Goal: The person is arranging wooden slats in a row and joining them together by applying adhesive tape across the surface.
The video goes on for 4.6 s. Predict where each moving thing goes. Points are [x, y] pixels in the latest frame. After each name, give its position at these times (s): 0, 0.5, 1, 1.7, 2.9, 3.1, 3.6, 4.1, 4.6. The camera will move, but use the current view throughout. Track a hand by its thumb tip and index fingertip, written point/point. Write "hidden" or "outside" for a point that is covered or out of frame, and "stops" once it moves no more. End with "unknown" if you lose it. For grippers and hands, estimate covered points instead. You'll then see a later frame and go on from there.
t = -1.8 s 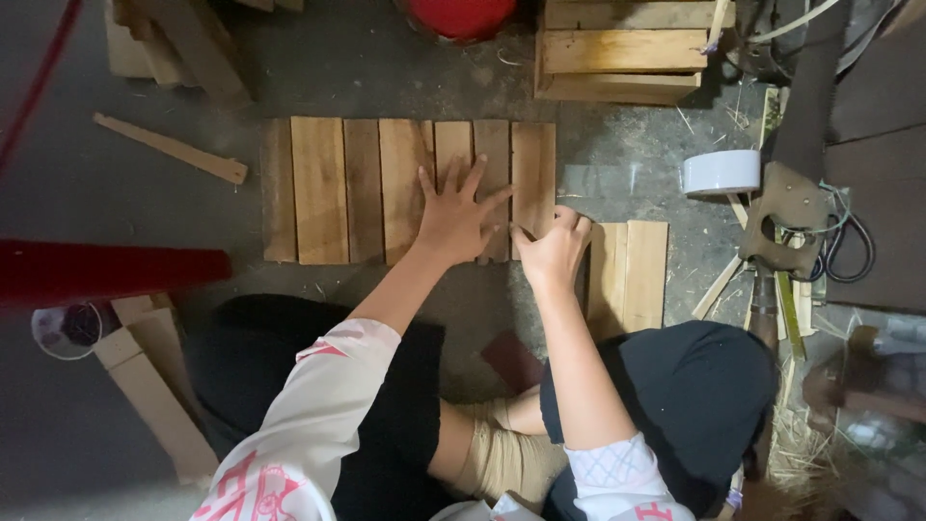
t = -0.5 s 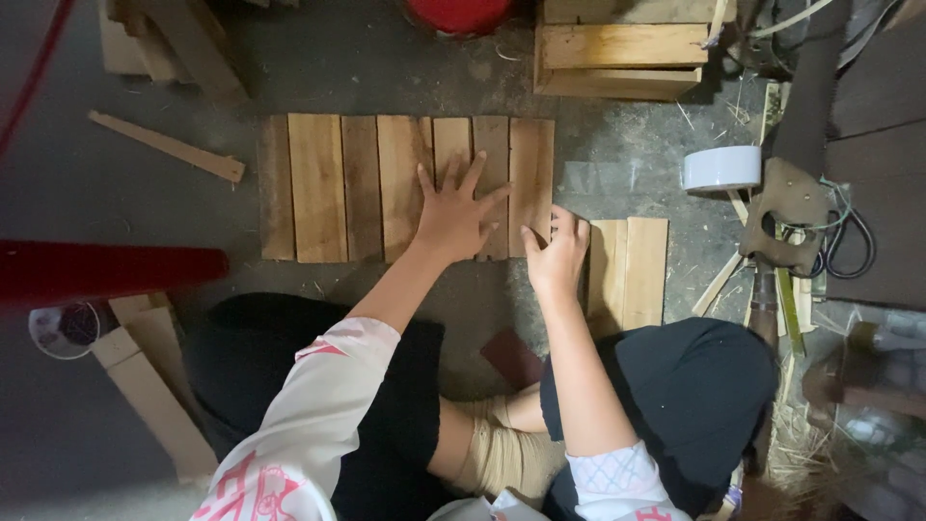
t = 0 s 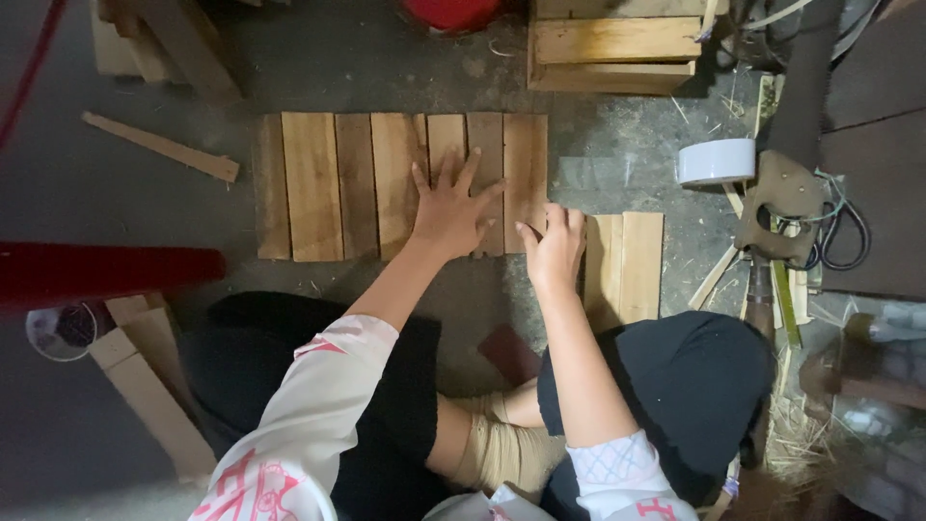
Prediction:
pale wooden slat: [603, 271] [603, 271] [584, 274] [574, 175] [572, 174] [570, 176] [573, 180] stops
left hand: [490, 219]/[503, 184] [509, 216]/[515, 179] [514, 226]/[523, 185] [517, 224]/[529, 185] [519, 224]/[526, 187] [520, 224]/[527, 186] stops
right hand: [520, 228]/[545, 208] [582, 286]/[619, 274] [570, 295]/[610, 274] [550, 199]/[590, 179] [546, 202]/[588, 185] [548, 200]/[592, 184] [549, 202]/[594, 185] stops

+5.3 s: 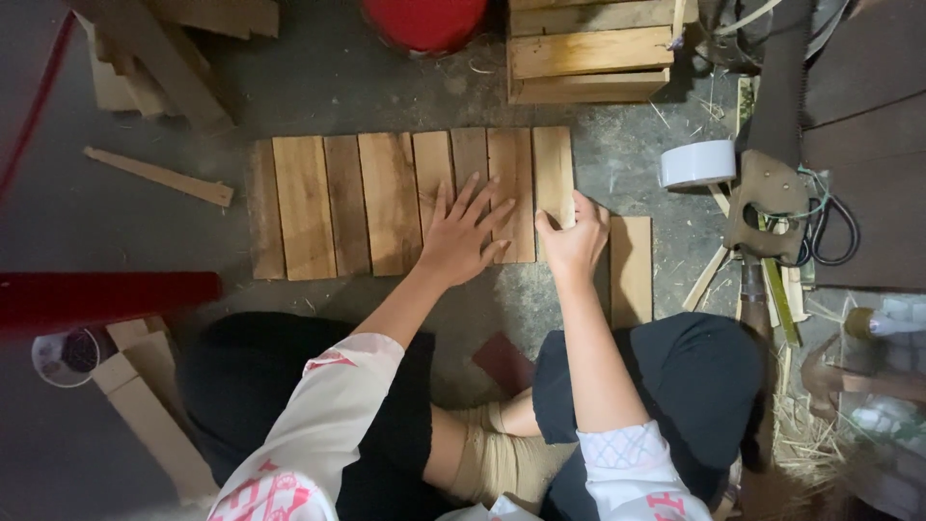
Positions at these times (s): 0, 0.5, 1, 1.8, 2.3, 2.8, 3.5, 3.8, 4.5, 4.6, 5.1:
pale wooden slat: [554, 191] [554, 192] [554, 191] [554, 172] stops
pale wooden slat: [631, 272] [631, 272] [631, 272] [631, 272] [650, 299] [636, 215] [615, 182] [612, 183] [602, 187] stops
left hand: [505, 239]/[513, 202] [508, 237]/[517, 200] [509, 238]/[517, 200] [506, 242]/[512, 200] [497, 270]/[494, 224] [572, 234]/[576, 196] [582, 216]/[588, 171] [581, 218]/[593, 172] [597, 217]/[589, 189] [602, 224]/[585, 193] [618, 255]/[603, 177]
right hand: [539, 215]/[575, 194] [538, 214]/[574, 193] [538, 213]/[574, 193] [588, 239]/[637, 221] [617, 289]/[661, 270] [599, 227]/[637, 191] [587, 213]/[624, 182] [589, 212]/[626, 180] [629, 193]/[650, 171] [615, 203]/[634, 186] [813, 311]/[816, 313]

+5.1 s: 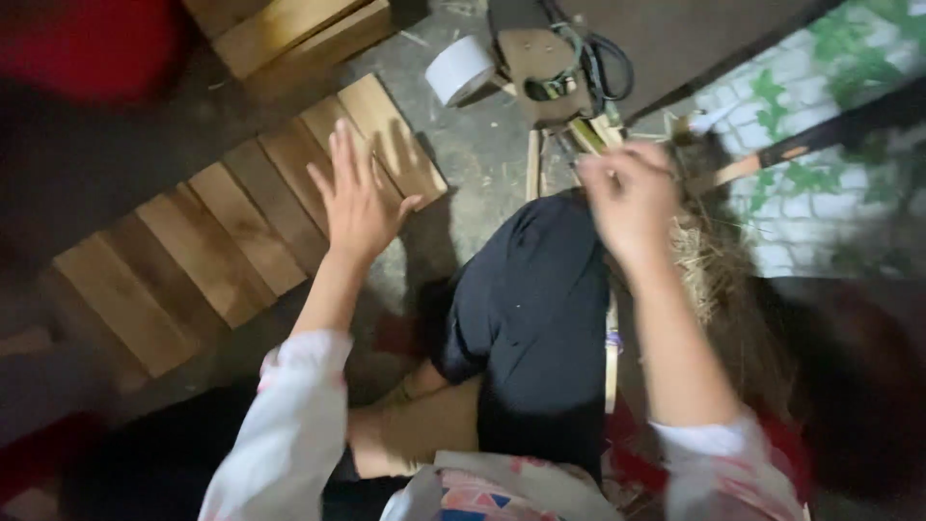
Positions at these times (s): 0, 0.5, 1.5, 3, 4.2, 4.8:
black-handled scissors: [602, 65] [597, 91] [598, 220] [480, 165] [546, 192] [570, 170]
roll of clear tape: [460, 71] [460, 71] [460, 71] [460, 71] [504, 114] [333, 211]
left hand: [425, 210]/[368, 148] [429, 363]/[397, 319] [409, 250]/[392, 212] [413, 213]/[392, 172] [515, 134]/[486, 119] [278, 238]/[306, 235]
right hand: [587, 174]/[592, 174] [611, 133]/[610, 103] [593, 258]/[595, 244] [448, 167]/[495, 189] [538, 211]/[568, 191] [589, 194]/[596, 159]

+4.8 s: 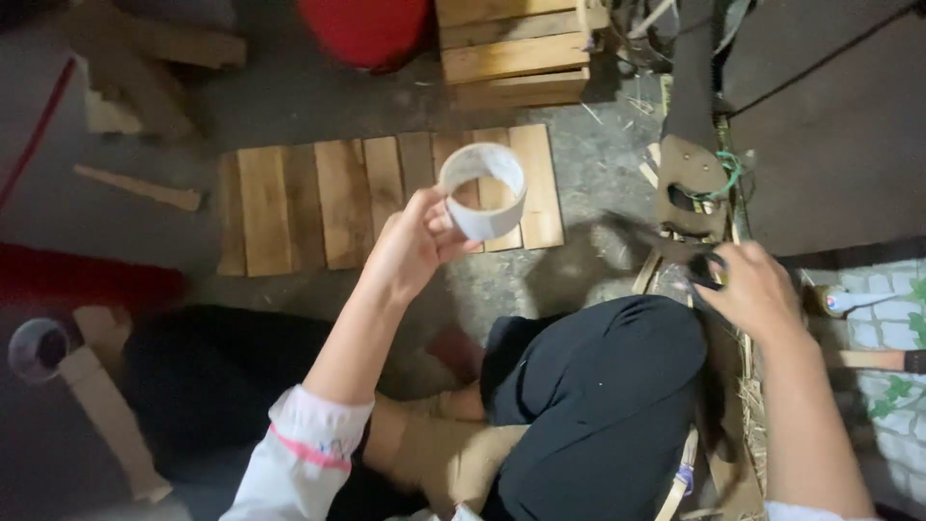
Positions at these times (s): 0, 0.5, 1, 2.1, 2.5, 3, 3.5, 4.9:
black-handled scissors: [692, 263] [635, 275] stops
roll of clear tape: [483, 191] [497, 324] [474, 374] [393, 397] [377, 414] [471, 399] [360, 233] [312, 219]
left hand: [436, 189]/[456, 198] [420, 315]/[475, 327] [383, 358]/[398, 332] [353, 354]/[357, 356] [276, 339]/[282, 341] [214, 286]/[234, 290] [175, 181]/[189, 193] [149, 205]/[154, 204]
right hand: [701, 293]/[725, 264] [584, 368]/[607, 272] [484, 377]/[482, 381] [406, 443]/[423, 416] [427, 462]/[434, 418] [505, 402]/[522, 398] [364, 243]/[381, 239] [326, 225]/[352, 213]

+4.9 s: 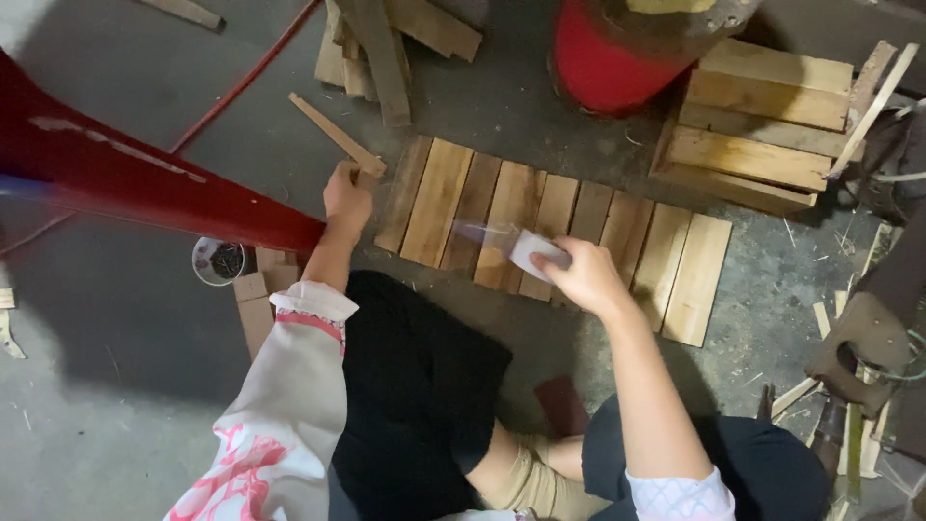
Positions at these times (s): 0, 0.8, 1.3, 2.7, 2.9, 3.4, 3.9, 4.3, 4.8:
roll of clear tape: [540, 256] [551, 264] [499, 239] [517, 253] [511, 221] [541, 259] [521, 207] stops
left hand: [365, 173]/[364, 171] [414, 185]/[412, 180] [408, 186]/[404, 185] [420, 192]/[424, 195] [418, 198]/[421, 199] [385, 177]/[385, 177] [367, 165]/[361, 166] [370, 166]/[366, 165] [372, 166]/[368, 163]
right hand: [536, 259]/[552, 251] [565, 270]/[577, 267] [508, 226]/[513, 217] [273, 146]/[294, 111] [481, 214]/[503, 191] [563, 270]/[573, 263] [526, 207]/[539, 208] stops

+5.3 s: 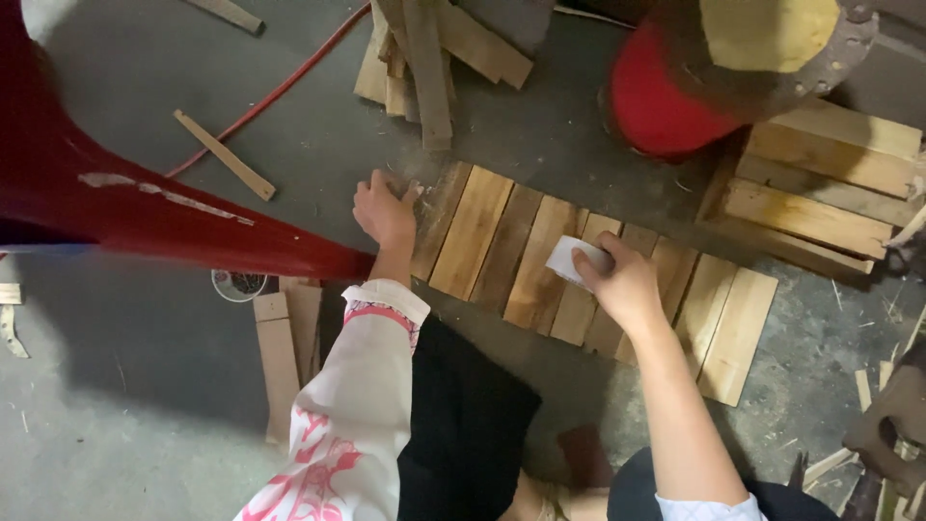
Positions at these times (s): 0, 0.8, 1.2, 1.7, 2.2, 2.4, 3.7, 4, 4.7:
roll of clear tape: [579, 262] [583, 270] [592, 270] [596, 273] [598, 268] [592, 265] [711, 321] [748, 328] [800, 351]
left hand: [413, 192]/[391, 187] [441, 223]/[430, 184] [450, 239]/[437, 193] [468, 233]/[457, 197] [530, 261]/[530, 222] [547, 279]/[554, 234] [576, 306]/[558, 231] [574, 305]/[560, 228] [595, 309]/[575, 242]
right hand: [577, 256]/[590, 265] [576, 261]/[587, 267] [586, 261]/[593, 264] [589, 261]/[596, 265] [585, 253]/[596, 261] [580, 254]/[588, 263] [683, 331]/[700, 320] [710, 334]/[731, 325] [760, 343]/[785, 348]

